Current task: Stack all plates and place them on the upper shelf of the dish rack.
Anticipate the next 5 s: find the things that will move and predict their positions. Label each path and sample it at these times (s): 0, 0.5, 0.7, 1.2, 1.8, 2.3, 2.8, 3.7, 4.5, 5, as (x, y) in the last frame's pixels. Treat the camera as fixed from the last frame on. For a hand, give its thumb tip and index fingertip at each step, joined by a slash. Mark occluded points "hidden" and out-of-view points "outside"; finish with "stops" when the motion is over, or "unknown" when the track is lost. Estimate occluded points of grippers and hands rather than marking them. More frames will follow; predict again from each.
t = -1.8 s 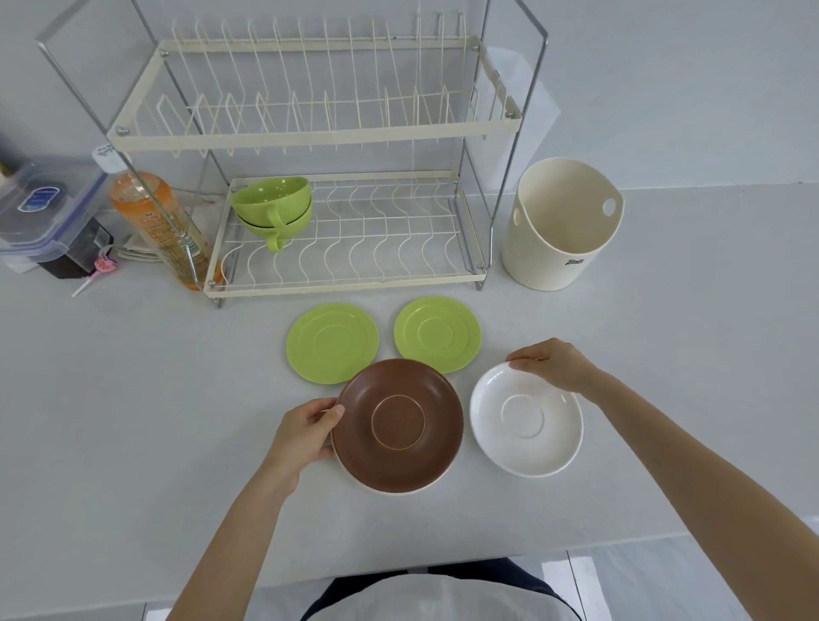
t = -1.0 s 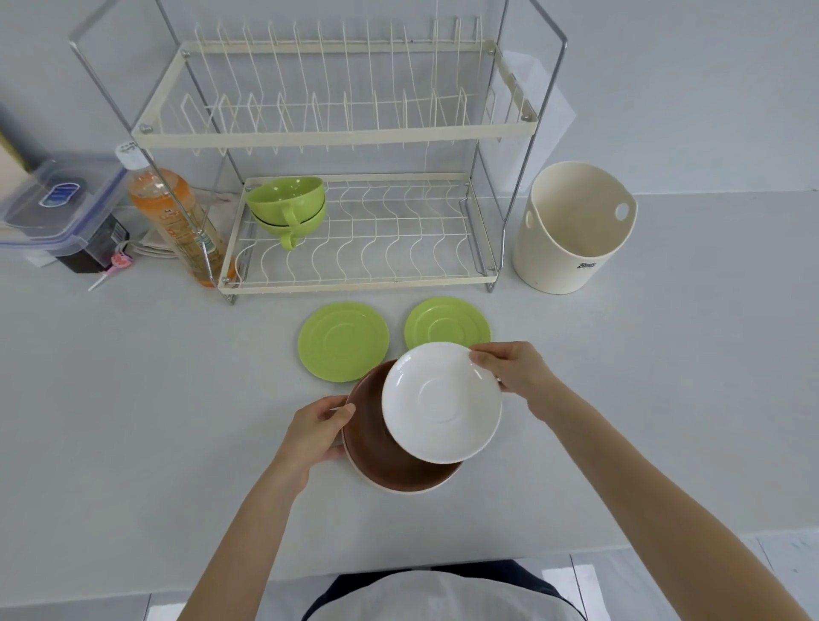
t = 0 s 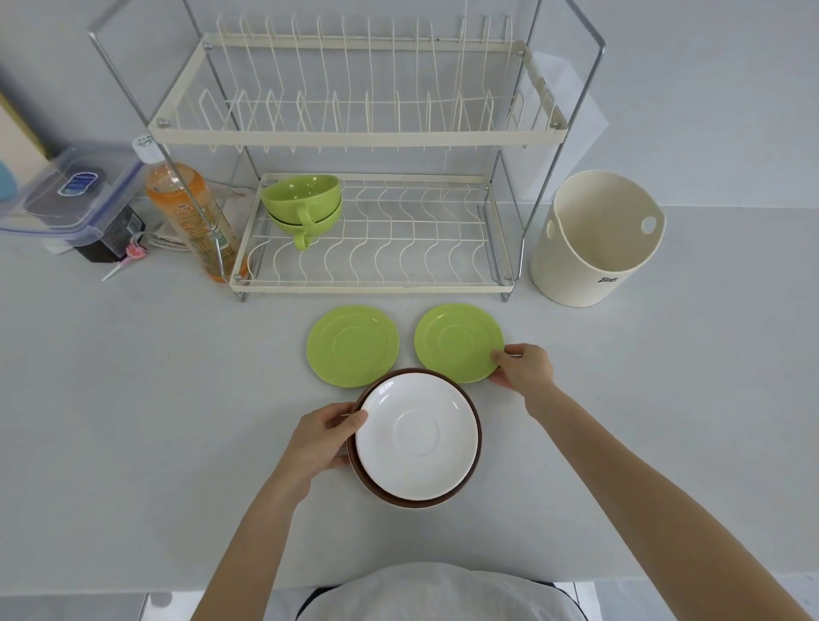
green saucer: (458, 342) (474, 332) (463, 346) (429, 424) (415, 433) (415, 433) (415, 433) (415, 433) hidden hidden
green saucer: (352, 346) (352, 346) (352, 346) (352, 346) (352, 346) (352, 343) (375, 337) (385, 337) (418, 438) (419, 440)
left hand: (364, 408)/(366, 402) (365, 408)/(365, 402) (364, 407)/(366, 402) (361, 402)/(365, 402) (367, 414)/(367, 402) (368, 414)/(367, 402) (371, 419)/(370, 406) (373, 420)/(372, 407) (373, 414)/(373, 407) (375, 423)/(369, 408)
right hand: (495, 353)/(495, 352) (516, 343)/(517, 346) (508, 356)/(512, 362) (475, 405)/(471, 410) (443, 361)/(443, 365) (388, 342)/(393, 342) (411, 343)/(413, 339) (428, 345)/(430, 342) (466, 429)/(458, 399) (465, 429)/(467, 417)

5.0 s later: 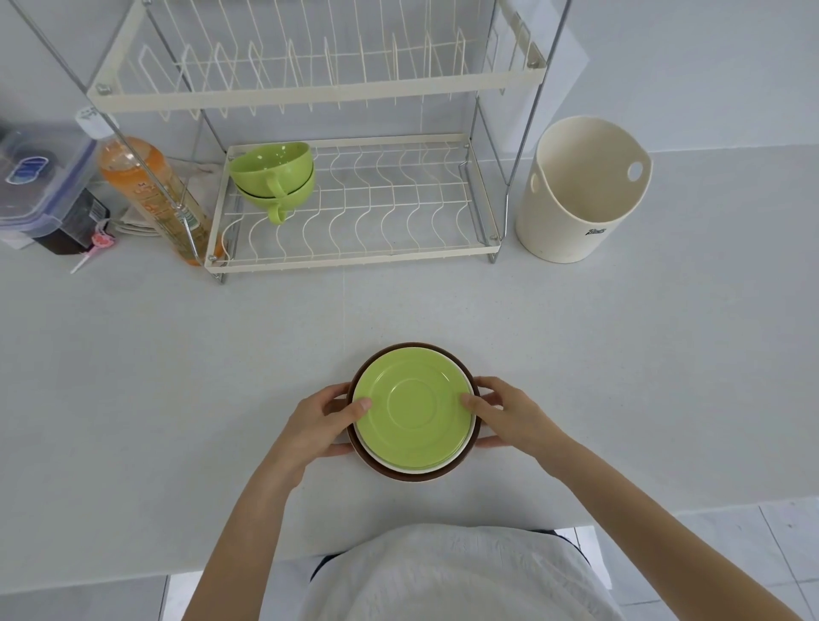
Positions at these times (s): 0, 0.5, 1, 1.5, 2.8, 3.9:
brown plate: (415, 411) (416, 411) (427, 309) outside (396, 20) (397, 17)
white plate: (415, 411) (417, 410) (427, 309) outside (396, 15) (398, 15)
green saucer: (413, 407) (416, 407) (426, 303) outside (396, 14) (398, 15)
left hand: (367, 394)/(360, 380) (365, 394)/(363, 385) (355, 288)/(355, 283) outside (347, 0)/outside (592, 4)/outside
right hand: (458, 393)/(460, 380) (459, 399)/(455, 394) (483, 282)/(479, 277) outside (461, 15)/(459, 5) (650, 26)/outside

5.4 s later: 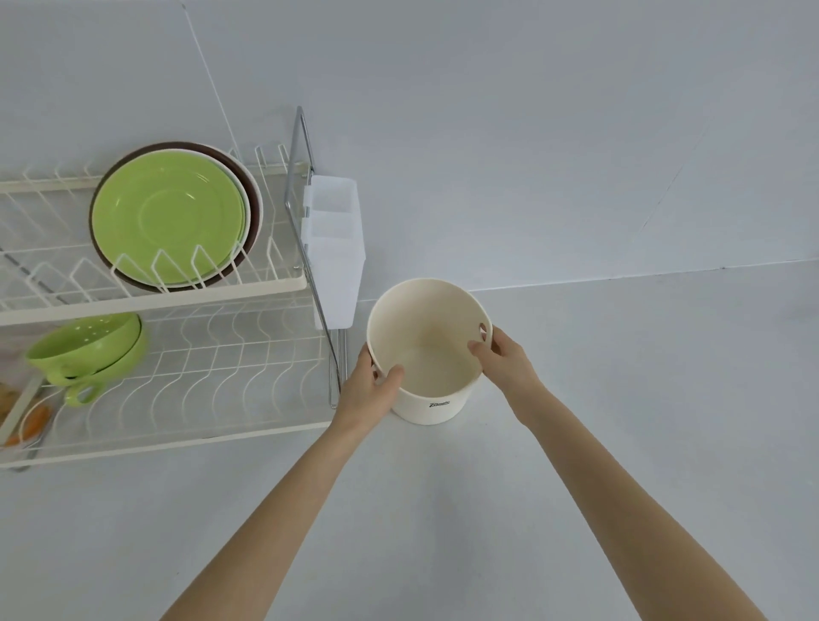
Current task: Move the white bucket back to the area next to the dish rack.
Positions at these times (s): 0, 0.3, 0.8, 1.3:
white bucket: (429, 351) (428, 393) (316, 483) (232, 490)
left hand: (398, 369)/(390, 341) (386, 409)/(390, 377) (253, 517)/(264, 464) (164, 536)/(179, 476)
right hand: (472, 347)/(463, 330) (479, 386)/(465, 372) (374, 481)/(355, 444) (304, 492)/(280, 451)

